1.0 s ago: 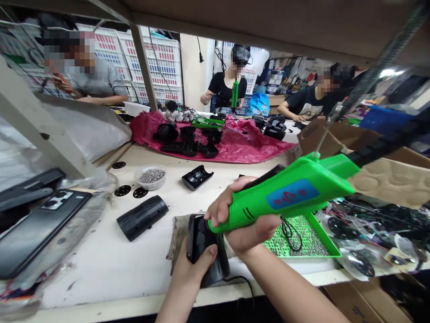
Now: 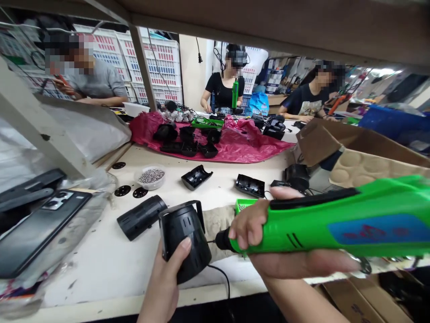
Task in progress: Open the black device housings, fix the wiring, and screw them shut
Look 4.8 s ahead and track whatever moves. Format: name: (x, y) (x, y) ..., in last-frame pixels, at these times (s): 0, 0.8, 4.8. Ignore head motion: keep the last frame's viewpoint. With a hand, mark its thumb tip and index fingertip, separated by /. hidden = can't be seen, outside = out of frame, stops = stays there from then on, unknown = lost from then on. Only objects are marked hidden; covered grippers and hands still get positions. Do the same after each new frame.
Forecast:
green electric screwdriver: (329, 224) (335, 225) (263, 167)
black device housing with motor and cord: (184, 244) (183, 241) (191, 238)
black housing cover with bracket: (185, 240) (185, 237) (194, 234)
left hand: (187, 231)/(179, 222) (186, 229)/(178, 219) (169, 228)/(191, 224)
right hand: (390, 274)/(289, 190) (349, 271)/(268, 207) (192, 257)/(205, 217)

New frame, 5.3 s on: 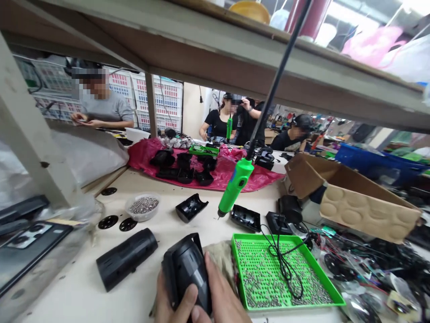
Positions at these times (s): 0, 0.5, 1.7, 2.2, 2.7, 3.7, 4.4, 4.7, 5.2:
green electric screwdriver: (235, 187) (238, 192) (285, 231) (278, 236) (257, 229) (287, 230) (294, 289) (291, 273) (284, 252)
black device housing with motor and cord: (185, 278) hidden (171, 300) (176, 298) (180, 297) (182, 299) (191, 297) stops
black housing cover with bracket: (188, 273) hidden (173, 296) (178, 294) (182, 294) (184, 295) (193, 291) stops
right hand: (189, 317)/(202, 257) (230, 196)/(231, 188) (276, 245)/(257, 212) (265, 255)/(251, 214) (248, 244)/(225, 221) (267, 241)/(247, 211) outside/(254, 257) (234, 315)/(216, 250) (246, 275)/(225, 239)

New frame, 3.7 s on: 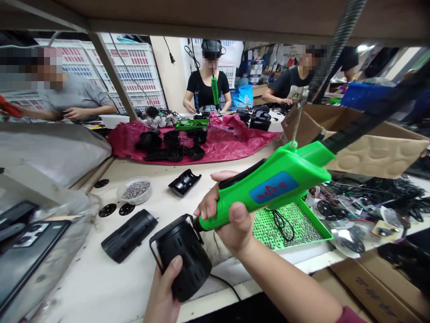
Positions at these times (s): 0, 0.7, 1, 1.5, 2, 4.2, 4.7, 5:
green electric screwdriver: (265, 188) (242, 257) (243, 239) (243, 216) (284, 186) (183, 158) stops
black device housing with motor and cord: (182, 260) (187, 259) (187, 260) (188, 260) (183, 256) (181, 249) (180, 249) (177, 251)
black housing cover with bracket: (183, 257) (188, 254) (188, 256) (190, 255) (184, 252) (183, 243) (182, 244) (179, 246)
left hand: (178, 249)/(172, 236) (186, 247)/(174, 230) (188, 248)/(175, 231) (187, 246)/(175, 229) (160, 247)/(174, 233) (149, 246)/(172, 229) (150, 249)/(174, 229) (158, 249)/(170, 233)

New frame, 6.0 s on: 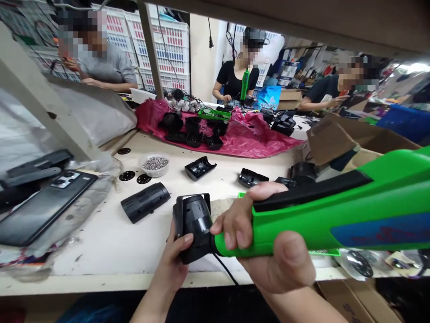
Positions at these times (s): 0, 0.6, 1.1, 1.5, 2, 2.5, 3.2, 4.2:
green electric screwdriver: hidden (315, 201) (335, 197) (261, 146) (261, 146) (261, 146) (261, 146) (365, 219)
left hand: (190, 232)/(189, 225) (189, 232)/(189, 213) (189, 229)/(187, 212) (157, 219)/(183, 210) (170, 219)/(181, 211) (171, 219)/(180, 211) (174, 222)/(187, 215) (189, 245)/(181, 254)
right hand: (284, 235)/(259, 198) (255, 224)/(237, 207) (286, 208)/(262, 186) (241, 204)/(260, 168) (191, 246)/(203, 203) (197, 245)/(210, 202) (226, 235)/(225, 208) (337, 248)/(271, 191)

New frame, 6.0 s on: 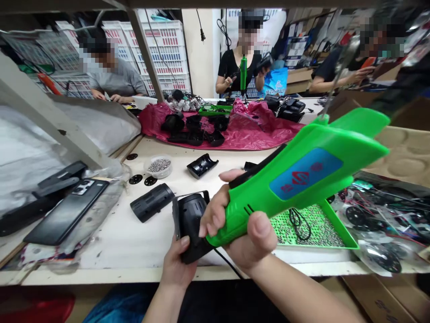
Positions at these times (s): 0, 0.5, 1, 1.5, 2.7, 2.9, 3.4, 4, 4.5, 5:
green electric screwdriver: (292, 179) (240, 139) stops
black device housing with motor and cord: (191, 228) (196, 218) (197, 222) (182, 237) (189, 230) (188, 229) (188, 231) (188, 234) (195, 224) (200, 223)
black housing cover with bracket: (193, 223) (198, 215) (214, 206) (214, 189) (221, 188) stops
left hand: (188, 236)/(185, 229) (172, 222)/(188, 207) (178, 209)/(195, 205) (161, 222)/(183, 208) (171, 220)/(191, 206) (170, 218)/(192, 209) (172, 223)/(190, 209) (170, 222)/(185, 218) (183, 219)/(178, 205) (200, 247)/(191, 224)
right hand: (254, 217)/(228, 181) (262, 195)/(283, 154) (203, 220)/(216, 186) (214, 201)/(218, 175) (215, 239)/(207, 230) (194, 251)/(190, 239) (193, 247)/(193, 251) (202, 241)/(201, 248) (210, 233)/(207, 228) (223, 244)/(209, 236)

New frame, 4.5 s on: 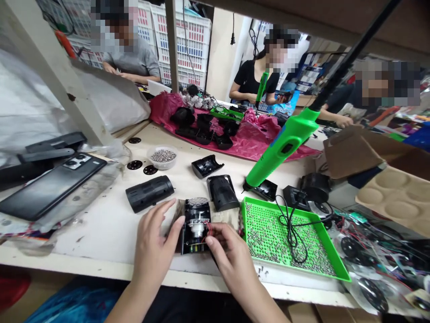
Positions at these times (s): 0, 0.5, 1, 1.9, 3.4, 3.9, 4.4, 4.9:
left hand: (185, 218)/(180, 201) (196, 250)/(191, 224) (199, 243)/(186, 214) (203, 247)/(186, 214) (186, 251)/(192, 240) (198, 248)/(204, 240) stops
right hand: (211, 238)/(207, 232) (221, 251)/(208, 240) (212, 259)/(203, 259) (235, 244)/(228, 246) (206, 239)/(202, 245) (232, 256)/(225, 248) (229, 241)/(218, 235) (228, 246)/(220, 245)

